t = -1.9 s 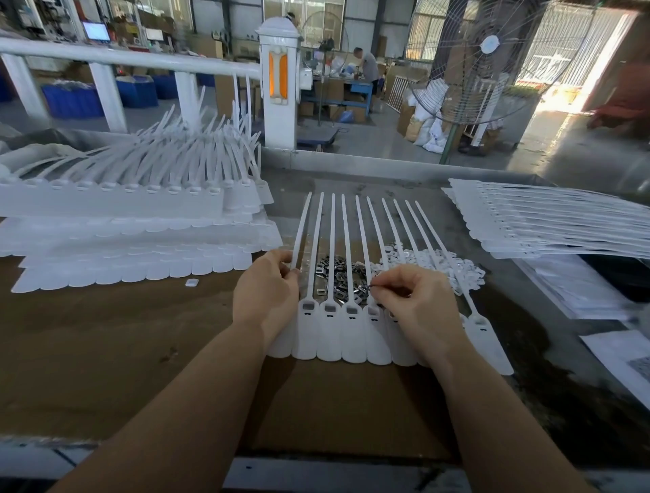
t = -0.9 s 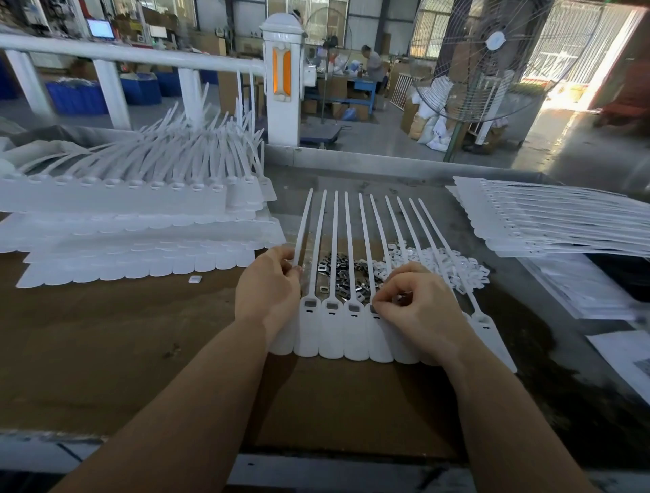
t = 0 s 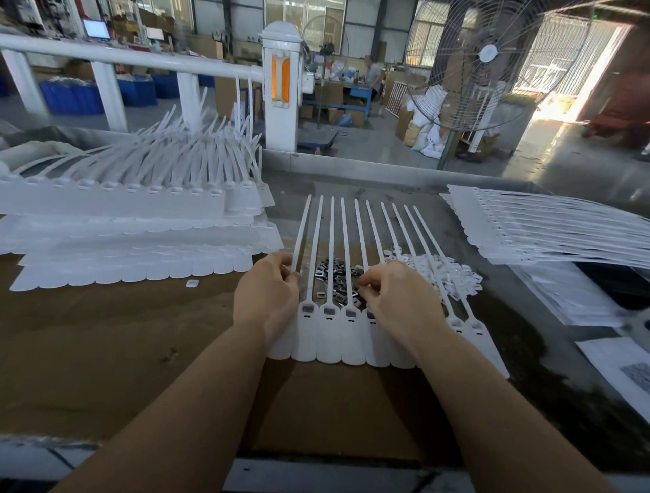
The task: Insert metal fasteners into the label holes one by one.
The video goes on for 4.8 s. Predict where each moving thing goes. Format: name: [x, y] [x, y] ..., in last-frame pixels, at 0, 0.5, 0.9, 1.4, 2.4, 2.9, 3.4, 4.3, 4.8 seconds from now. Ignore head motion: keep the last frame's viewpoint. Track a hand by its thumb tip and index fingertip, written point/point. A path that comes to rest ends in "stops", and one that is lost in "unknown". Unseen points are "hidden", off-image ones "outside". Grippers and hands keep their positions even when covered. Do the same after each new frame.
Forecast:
small metal fastener: hidden hidden hidden [354, 284] [393, 293] [393, 313] [393, 316] hidden hidden
right hand: [362, 279]/[353, 277] [373, 287]/[360, 287] [359, 283]/[351, 283] [357, 276]/[355, 280] [396, 289]/[390, 287] [392, 313]/[389, 314] [395, 306]/[392, 304] [363, 276]/[355, 275] [369, 281]/[359, 277]

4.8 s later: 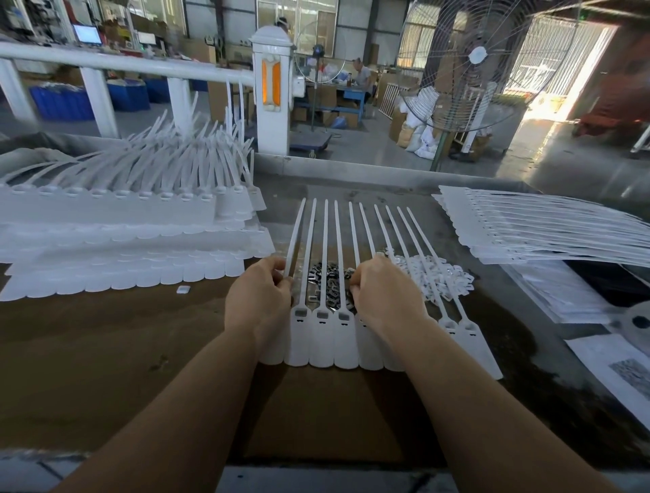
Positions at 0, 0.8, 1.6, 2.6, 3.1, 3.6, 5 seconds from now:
small metal fastener: hidden hidden hidden hidden hidden [360, 274] [403, 297]
right hand: [362, 284]/[352, 280] [352, 283]/[346, 282] [348, 286]/[344, 283] [337, 278]/[335, 273] [335, 273]/[331, 270] [360, 270]/[359, 273] [406, 293]/[402, 293]

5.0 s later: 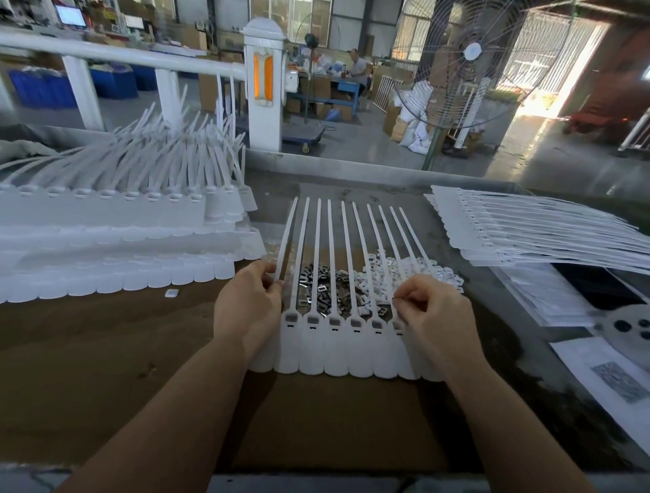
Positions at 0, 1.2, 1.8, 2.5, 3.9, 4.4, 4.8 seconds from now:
small metal fastener: [394, 301] [398, 315] [396, 325] [396, 327] hidden [397, 327] [397, 327]
small metal fastener: hidden hidden hidden hidden [339, 294] [376, 294] [353, 291]
right hand: [397, 297]/[393, 297] [399, 313]/[386, 311] [412, 303]/[390, 307] [425, 320]/[393, 328] [342, 286]/[336, 287] [378, 289]/[372, 286] [355, 288]/[348, 285]

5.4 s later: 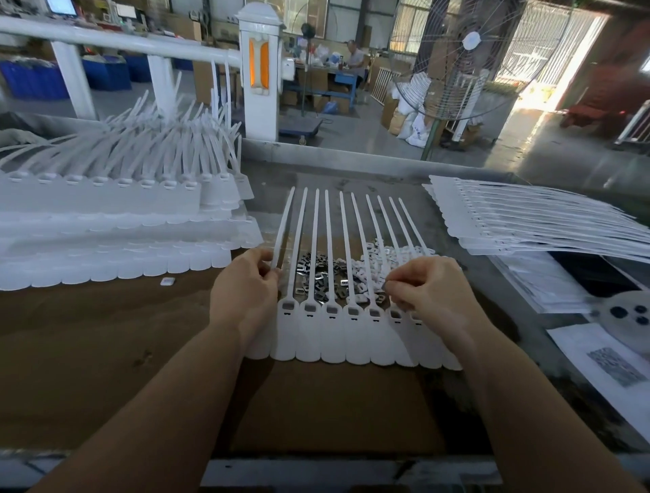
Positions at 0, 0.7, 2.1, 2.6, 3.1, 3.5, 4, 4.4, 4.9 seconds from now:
small metal fastener: [385, 286] [418, 312] [419, 316] stops
right hand: [385, 281]/[380, 280] [423, 304]/[415, 314] [429, 315]/[415, 317] [433, 314]/[416, 310] [447, 319]/[419, 324] [447, 314]/[412, 312] [354, 278]/[343, 276] [352, 279]/[342, 275] [342, 272]/[339, 271]

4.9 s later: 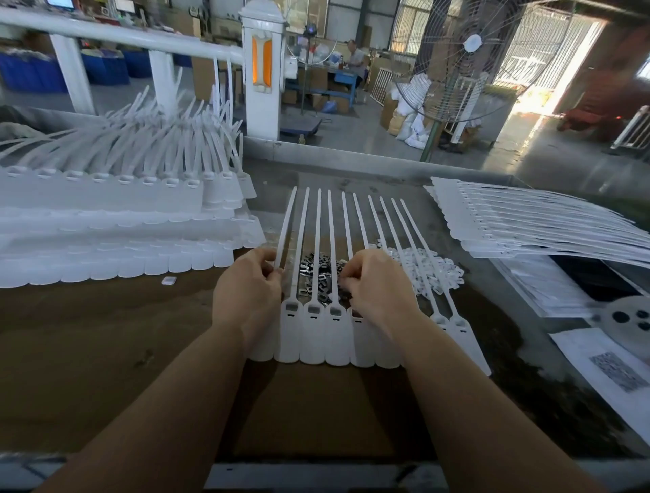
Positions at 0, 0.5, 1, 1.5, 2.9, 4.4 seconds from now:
small metal fastener: [340, 282] [423, 290] [440, 319] stops
right hand: [345, 273]/[342, 272] [424, 287]/[418, 284] [441, 313]/[436, 315] [443, 307]/[436, 309] [348, 281]/[338, 280] [364, 267]/[361, 269]

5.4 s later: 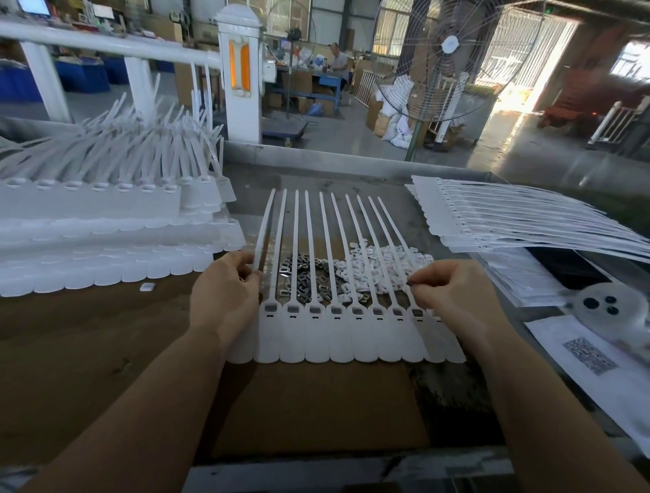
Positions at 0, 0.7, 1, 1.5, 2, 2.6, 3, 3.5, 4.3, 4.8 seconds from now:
small metal fastener: [409, 284] [426, 291] [433, 308] [436, 312] stops
right hand: [413, 285]/[403, 280] [430, 291]/[423, 287] [434, 303]/[426, 301] [437, 306]/[430, 312] [440, 284]/[418, 284] [470, 302]/[433, 309] [460, 300]/[431, 301] [374, 275]/[361, 269] [363, 263]/[357, 258] [345, 244]/[343, 244]

